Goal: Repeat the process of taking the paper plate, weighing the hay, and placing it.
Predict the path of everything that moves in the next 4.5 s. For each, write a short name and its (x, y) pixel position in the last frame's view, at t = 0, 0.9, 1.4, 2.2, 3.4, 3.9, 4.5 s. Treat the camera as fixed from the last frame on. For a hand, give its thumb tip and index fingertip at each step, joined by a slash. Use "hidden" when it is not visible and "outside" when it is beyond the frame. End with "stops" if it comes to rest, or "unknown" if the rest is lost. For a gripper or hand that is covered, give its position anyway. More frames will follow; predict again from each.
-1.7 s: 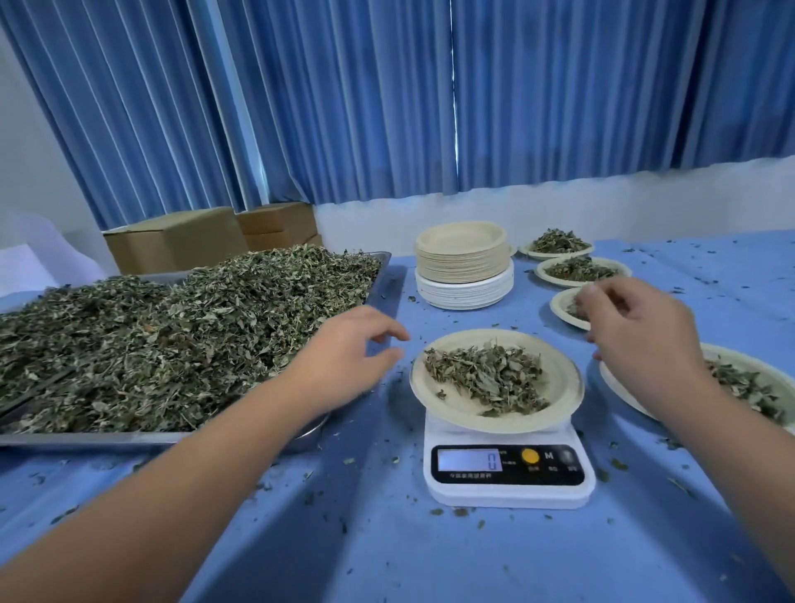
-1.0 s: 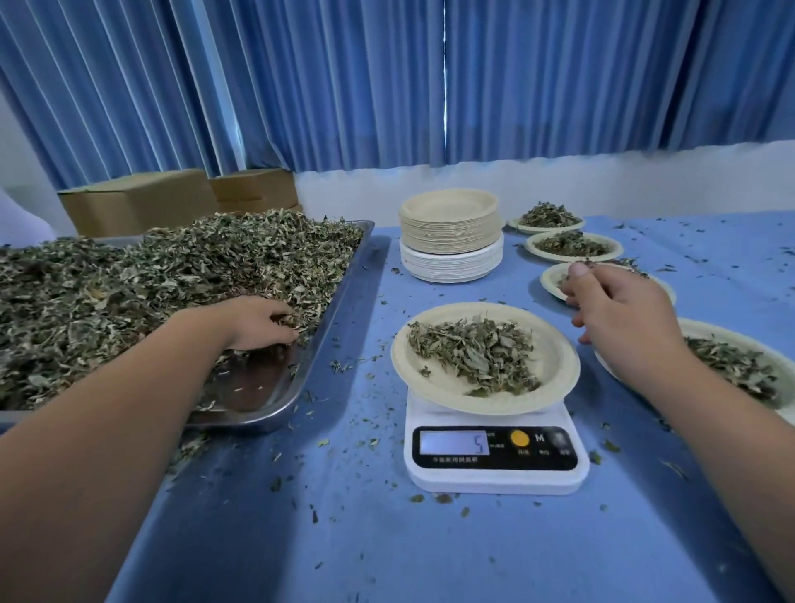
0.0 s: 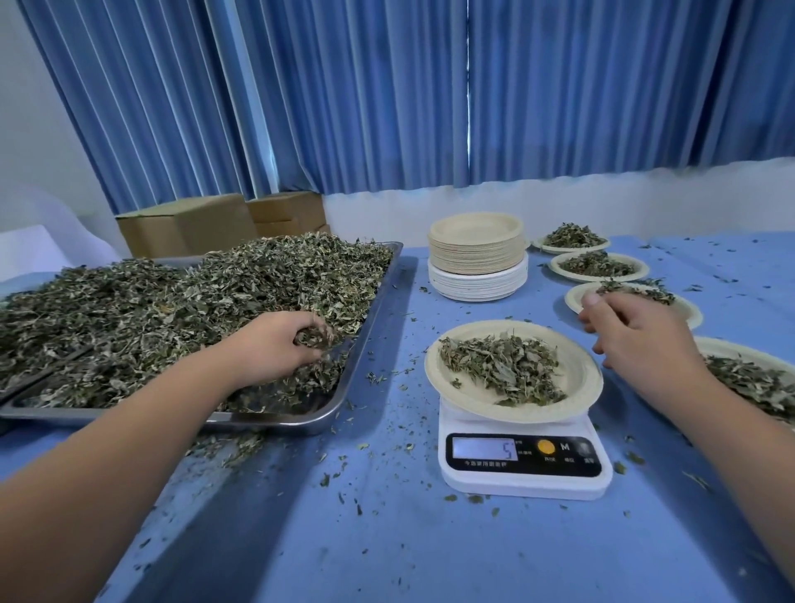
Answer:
small handful of hay: (313, 337) (467, 268) (524, 306) hidden hidden hidden hidden
left hand: (321, 352)/(330, 328) (475, 276)/(485, 269) (541, 323)/(555, 295) (417, 308)/(430, 302) (420, 317)/(430, 320) (420, 317)/(430, 319) (428, 318)/(436, 320)
right hand: (587, 294)/(577, 322) (590, 291)/(584, 322) (591, 287)/(594, 324) (584, 301)/(584, 327) (595, 357)/(578, 338) (573, 327)/(562, 310) (533, 329)/(518, 307)

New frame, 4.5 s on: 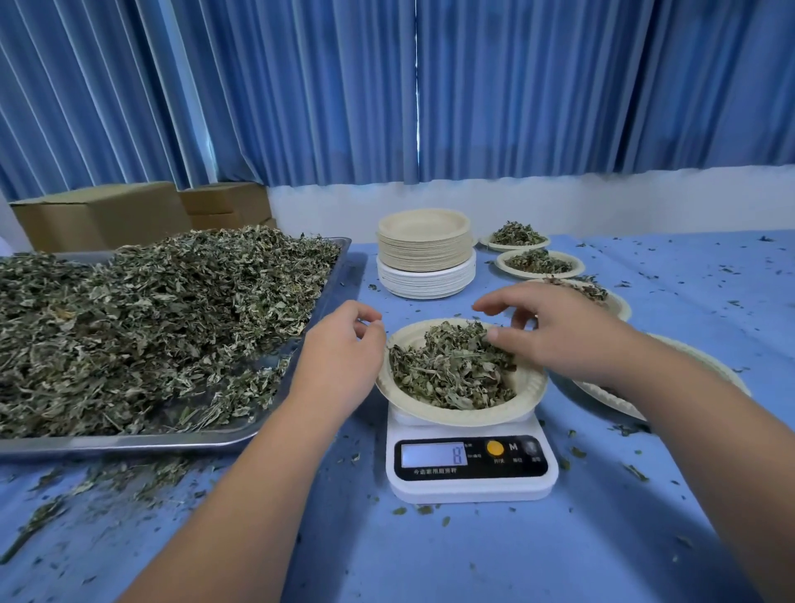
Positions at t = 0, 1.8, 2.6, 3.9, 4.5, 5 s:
beige paper plate with hay: (461, 370) (461, 370) (461, 370) (458, 319) (411, 233) (400, 168)
left hand: (376, 318)/(384, 320) (357, 331)/(370, 324) (359, 316)/(368, 325) (383, 320)/(408, 312) (356, 211)/(375, 201) (363, 158)/(367, 163)
right hand: (482, 328)/(467, 305) (309, 285)/(298, 274) (540, 296)/(530, 293) (529, 299)/(511, 304) (456, 212)/(447, 212) (441, 132)/(436, 144)

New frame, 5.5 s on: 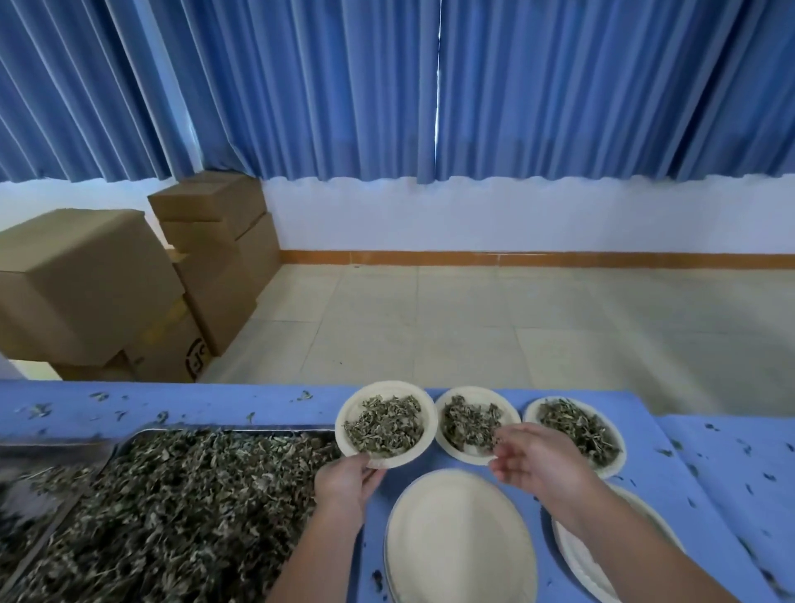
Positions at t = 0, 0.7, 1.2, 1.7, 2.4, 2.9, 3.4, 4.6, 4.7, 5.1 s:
beige paper plate: (460, 542) (460, 542) (460, 542) (460, 542) (460, 542) (460, 542) (452, 551) outside outside outside
left hand: (376, 462)/(372, 455) (385, 457)/(394, 460) (365, 501)/(377, 495) outside outside outside outside outside outside outside
right hand: (498, 435)/(491, 438) (512, 450)/(508, 453) (498, 470)/(487, 472) outside outside outside outside outside outside outside

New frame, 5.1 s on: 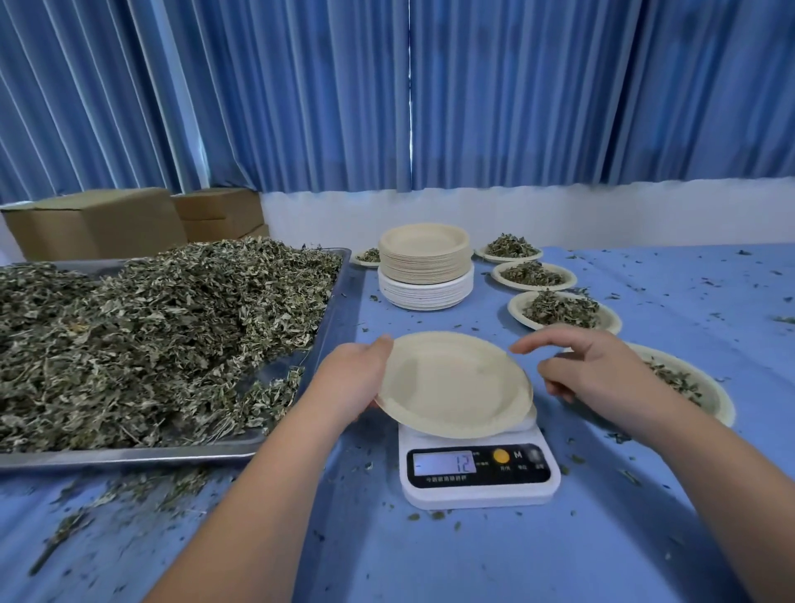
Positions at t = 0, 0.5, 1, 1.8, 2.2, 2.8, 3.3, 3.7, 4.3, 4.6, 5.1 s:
large handful of hay: hidden hidden hidden hidden hidden hidden hidden hidden hidden (268, 397) (340, 319)
left hand: (386, 332)/(382, 373) (391, 322)/(393, 338) (370, 310)/(374, 323) (370, 299)/(374, 311) (252, 350)/(220, 353) (293, 327)/(275, 316) (307, 335)/(303, 361) (288, 354)/(269, 369) (313, 405)/(272, 439) (307, 395)/(268, 425) (362, 287)/(342, 329)
right hand: (545, 367)/(513, 354) (537, 359)/(519, 350) (539, 359)/(524, 343) (546, 327)/(540, 336) (539, 304)/(529, 327) (541, 309)/(539, 333) (539, 316)/(530, 338) (531, 320)/(518, 339) stops

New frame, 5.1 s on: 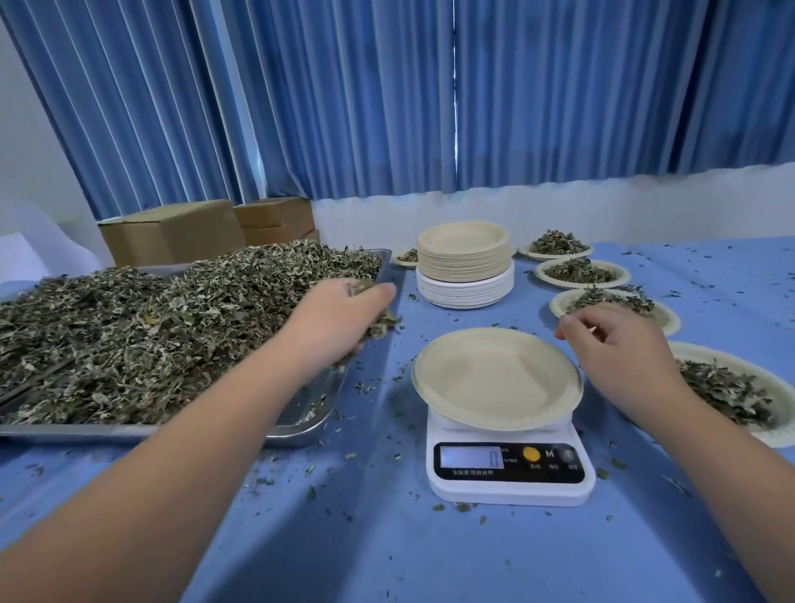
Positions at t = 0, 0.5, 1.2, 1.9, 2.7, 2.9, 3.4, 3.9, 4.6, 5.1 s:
large handful of hay: (373, 313) (509, 377) (500, 378) (500, 378) (500, 378) (500, 378) (500, 378) (500, 378) hidden hidden
small handful of hay: hidden hidden hidden hidden hidden (340, 337) (328, 325) (438, 280) hidden hidden
left hand: (392, 281)/(372, 322) (549, 343)/(536, 330) (391, 353)/(405, 348) (345, 277)/(352, 281) (348, 341)/(339, 313) (339, 344)/(341, 325) (320, 332)/(332, 308) (436, 287)/(454, 280) (394, 301)/(405, 302) (358, 333)/(371, 337)
right hand: (567, 316)/(559, 339) (569, 314)/(567, 338) (577, 315)/(572, 339) (574, 310)/(563, 332) (563, 315)/(551, 333) (566, 312)/(557, 333) (567, 312)/(562, 337) (567, 312)/(561, 337) (566, 313)/(558, 335) (582, 303)/(565, 332)

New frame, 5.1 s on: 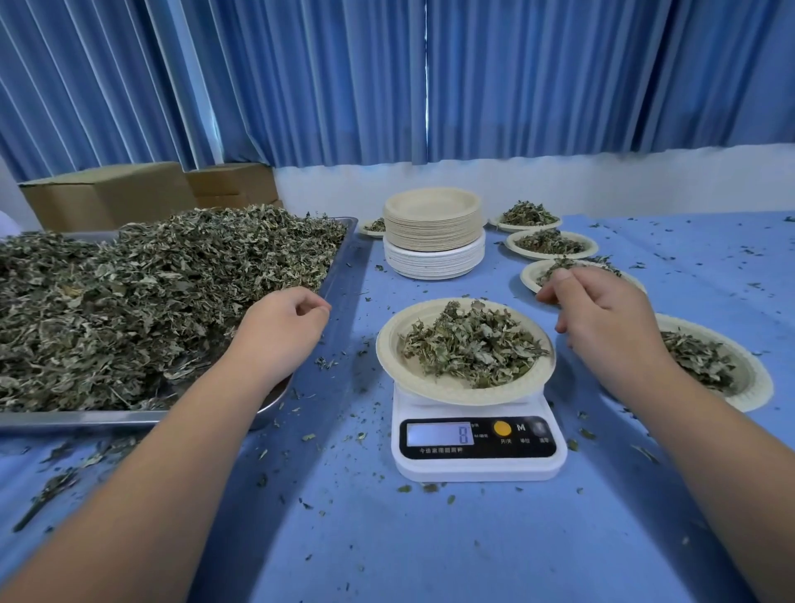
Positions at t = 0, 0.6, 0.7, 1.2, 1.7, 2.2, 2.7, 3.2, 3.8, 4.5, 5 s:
pinch of hay: hidden hidden hidden (460, 304) (290, 242) hidden hidden hidden hidden hidden hidden
left hand: (318, 304)/(333, 309) (458, 332)/(460, 299) (478, 341)/(478, 297) (447, 296)/(470, 284) (277, 240)/(294, 225) (346, 264)/(365, 267) (526, 338)/(544, 310) (516, 355)/(539, 332) (501, 295)/(519, 294) (276, 262)/(291, 261) (393, 299)/(401, 292)
right hand: (557, 270)/(539, 301) (544, 275)/(532, 305) (542, 276)/(531, 305) (544, 275)/(533, 304) (545, 277)/(533, 302) (539, 281)/(531, 309) (541, 276)/(542, 306) (545, 276)/(534, 304) (547, 275)/(534, 303) (542, 280)/(531, 307) (542, 284)/(531, 311)

